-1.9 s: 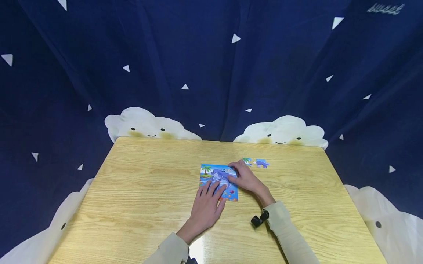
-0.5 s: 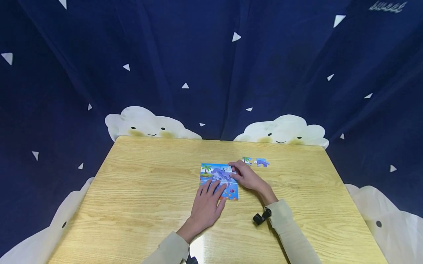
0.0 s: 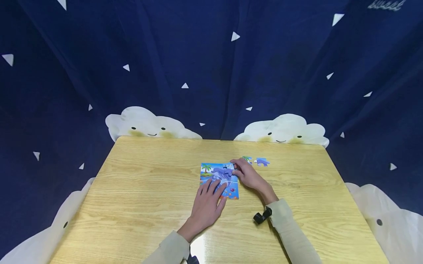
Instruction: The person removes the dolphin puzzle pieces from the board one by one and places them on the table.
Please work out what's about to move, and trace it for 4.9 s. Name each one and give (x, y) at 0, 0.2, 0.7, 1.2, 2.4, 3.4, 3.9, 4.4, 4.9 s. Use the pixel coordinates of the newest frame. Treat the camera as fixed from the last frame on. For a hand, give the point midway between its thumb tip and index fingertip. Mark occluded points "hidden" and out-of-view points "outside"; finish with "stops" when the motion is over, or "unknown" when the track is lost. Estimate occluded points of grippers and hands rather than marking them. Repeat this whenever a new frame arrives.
blue corner puzzle piece with sky and dolphin back: (229, 169) (232, 167) (244, 165) (258, 161) (276, 163) stops
right hand: (233, 166) (236, 165) (249, 162) (264, 159) (280, 160) (282, 161) (282, 161) (278, 157) (242, 166)

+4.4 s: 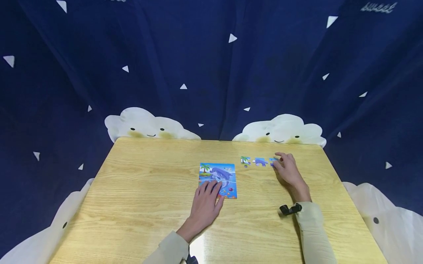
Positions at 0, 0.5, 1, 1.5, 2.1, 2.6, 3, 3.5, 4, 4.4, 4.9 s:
left hand: (225, 190) (225, 190) (221, 192) (219, 194) stops
right hand: (276, 157) (241, 165) (214, 176) (212, 177) stops

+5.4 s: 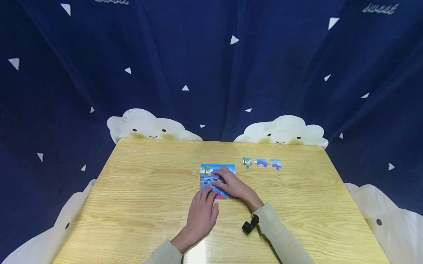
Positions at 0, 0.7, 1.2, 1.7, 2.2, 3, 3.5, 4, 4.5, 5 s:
blue edge puzzle piece with island shore: (208, 179) (208, 179) (214, 176) (228, 176) (236, 176) (248, 175) stops
right hand: (213, 178) (214, 177) (218, 173) (232, 174) (240, 174) (251, 174) stops

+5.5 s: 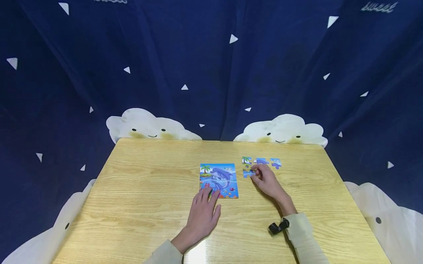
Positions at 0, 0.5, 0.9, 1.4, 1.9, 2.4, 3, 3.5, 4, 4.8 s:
right hand: (252, 173) (238, 177) (227, 176) (223, 176) (221, 180) (221, 180) (222, 179) (221, 179) (222, 179) (230, 175)

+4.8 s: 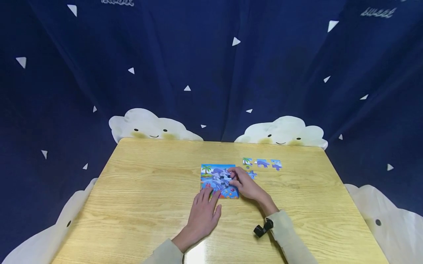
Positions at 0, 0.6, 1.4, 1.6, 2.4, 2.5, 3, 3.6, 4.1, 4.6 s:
purple center puzzle piece with dolphin body: (226, 177) (241, 176) (259, 175) (261, 174) stops
right hand: (230, 176) (245, 175) (265, 174) (266, 173) (269, 174) (269, 173) (269, 172) (250, 176) (233, 180) (231, 178)

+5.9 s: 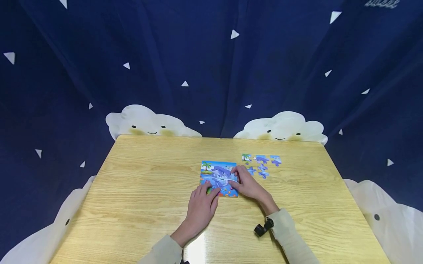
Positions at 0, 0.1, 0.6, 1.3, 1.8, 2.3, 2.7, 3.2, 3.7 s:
blue edge puzzle piece with dolphin and waves: (231, 177) (231, 177) (232, 177) (229, 177) (229, 177) (232, 175) (246, 173) (272, 171) (277, 171)
right hand: (232, 178) (232, 178) (231, 178) (230, 176) (230, 177) (235, 174) (250, 172) (276, 170) (281, 169)

